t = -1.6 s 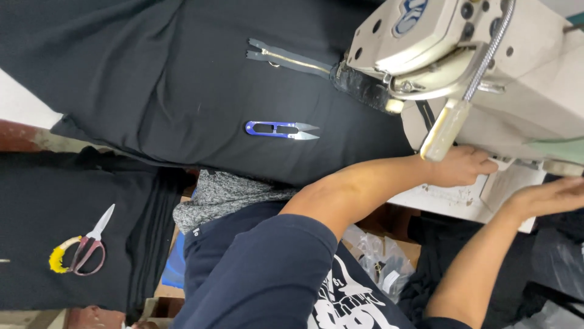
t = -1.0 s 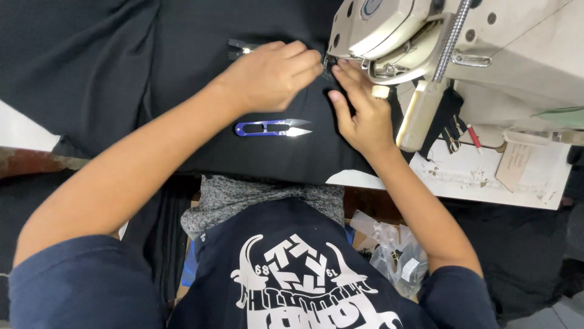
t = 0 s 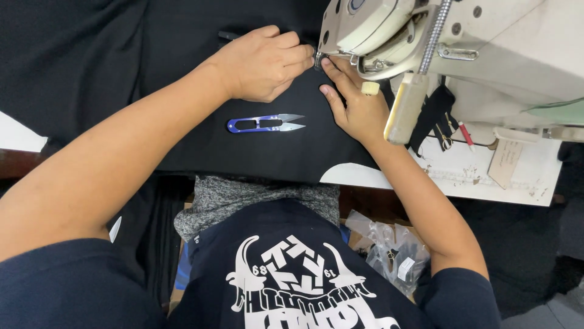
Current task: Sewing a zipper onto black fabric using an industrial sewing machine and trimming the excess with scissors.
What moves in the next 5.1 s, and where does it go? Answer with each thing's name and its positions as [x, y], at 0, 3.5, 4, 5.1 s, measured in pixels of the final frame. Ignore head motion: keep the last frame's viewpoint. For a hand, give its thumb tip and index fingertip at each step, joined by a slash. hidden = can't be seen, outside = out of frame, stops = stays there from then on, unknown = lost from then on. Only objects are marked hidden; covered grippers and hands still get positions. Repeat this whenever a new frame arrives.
left hand: [296, 76]/[310, 59] [289, 61]/[310, 54] [290, 85]/[303, 78] [305, 137]/[282, 119]
right hand: [325, 86]/[324, 60] [556, 148]/[564, 138] [491, 141]/[501, 130] [493, 142]/[504, 130]

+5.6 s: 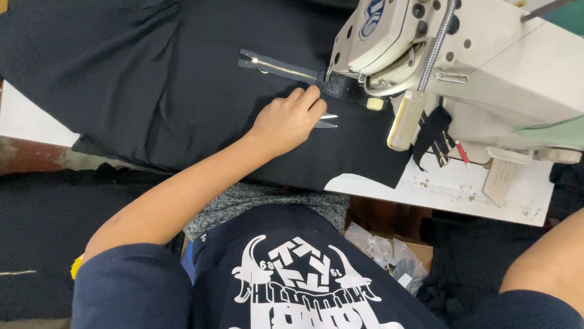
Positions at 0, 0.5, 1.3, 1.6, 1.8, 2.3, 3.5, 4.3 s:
blue thread snips: [310, 121] [306, 151] [255, 96] [283, 110] [285, 113] [283, 105] [282, 119] [274, 130]
left hand: [318, 110]/[315, 109] [310, 137]/[306, 142] [264, 94]/[264, 78] [294, 123]/[282, 107] [295, 122]/[281, 110] [297, 113]/[286, 98] [272, 114]/[294, 104] [278, 116]/[288, 112]

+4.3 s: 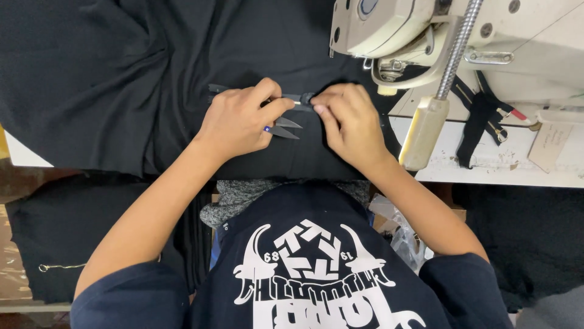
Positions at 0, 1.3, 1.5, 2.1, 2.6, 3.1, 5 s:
black fabric panel with zipper: [187, 82] [188, 89] [188, 89] [189, 72] [188, 72] [187, 72] [232, 61]
blue thread snips: [271, 127] [273, 126] [273, 123] [287, 41] hidden hidden hidden
left hand: [273, 111]/[283, 105] [272, 111]/[288, 104] [275, 113]/[289, 104] [306, 60]/[300, 81] [314, 66]/[291, 93] [314, 73]/[289, 91] [224, 107]/[228, 77]
right hand: [315, 103]/[313, 103] [319, 99]/[319, 99] [315, 110]/[312, 107] [316, 118]/[313, 107] [318, 119]/[312, 107] [321, 119]/[313, 108] [305, 103]/[296, 94]

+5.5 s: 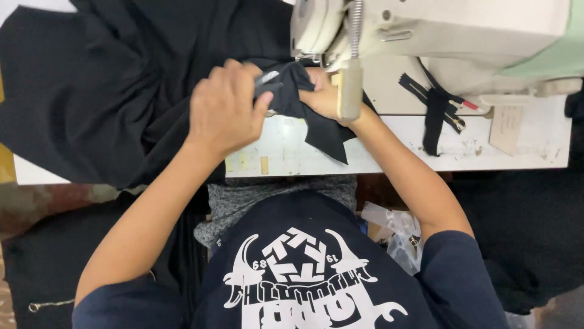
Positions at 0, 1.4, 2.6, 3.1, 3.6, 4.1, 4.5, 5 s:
black fabric panel with zipper: [164, 87] [171, 93] [164, 91] [151, 100] [152, 93] [154, 89] [148, 87] [124, 114]
blue thread snips: [260, 83] hidden [262, 99] [280, 79] [289, 88] [291, 86] [259, 39] [192, 43]
left hand: [269, 97]/[255, 70] [252, 105]/[262, 111] [263, 107]/[260, 86] [301, 85]/[287, 65] [278, 80]/[292, 77] [273, 73]/[286, 77] [253, 47]/[260, 47] [171, 46]/[160, 43]
right hand: [281, 87]/[283, 87] [286, 85]/[293, 96] [284, 87]/[285, 94] [232, 186]/[249, 182] [230, 186]/[255, 179] [229, 186]/[255, 180] [228, 187]/[246, 184] [220, 222]/[217, 193]

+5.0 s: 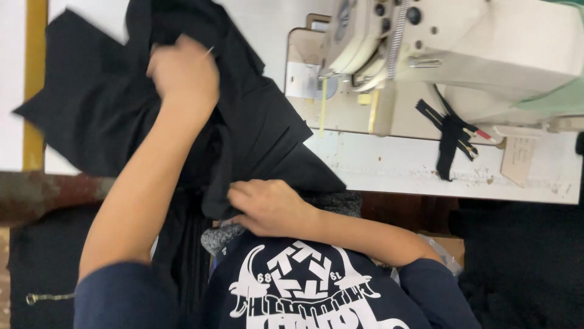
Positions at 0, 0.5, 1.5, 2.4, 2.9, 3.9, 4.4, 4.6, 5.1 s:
black fabric panel with zipper: [155, 110] [214, 109] [205, 89] [205, 102] [214, 108] [201, 109] [200, 109] [201, 111] [203, 117]
blue thread snips: [224, 55] [160, 51] hidden [257, 162] [331, 129] hidden hidden hidden [329, 135]
left hand: [202, 55]/[192, 51] [147, 75]/[149, 52] unknown
right hand: [229, 225]/[229, 197] [255, 147]/[256, 103] [242, 73]/[248, 36] [247, 178]/[241, 172] [320, 128]/[328, 121] [179, 53]/[181, 50] unknown

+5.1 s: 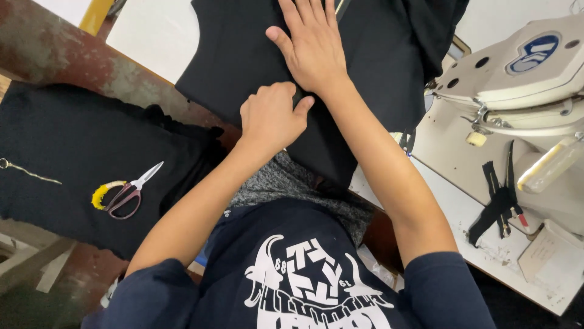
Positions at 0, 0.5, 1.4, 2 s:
black fabric panel with zipper: [301, 73] [301, 81] [300, 96] [306, 95]
left hand: [309, 100]/[286, 113] [303, 97]/[279, 115] [279, 113]/[248, 139] [274, 109]/[273, 103]

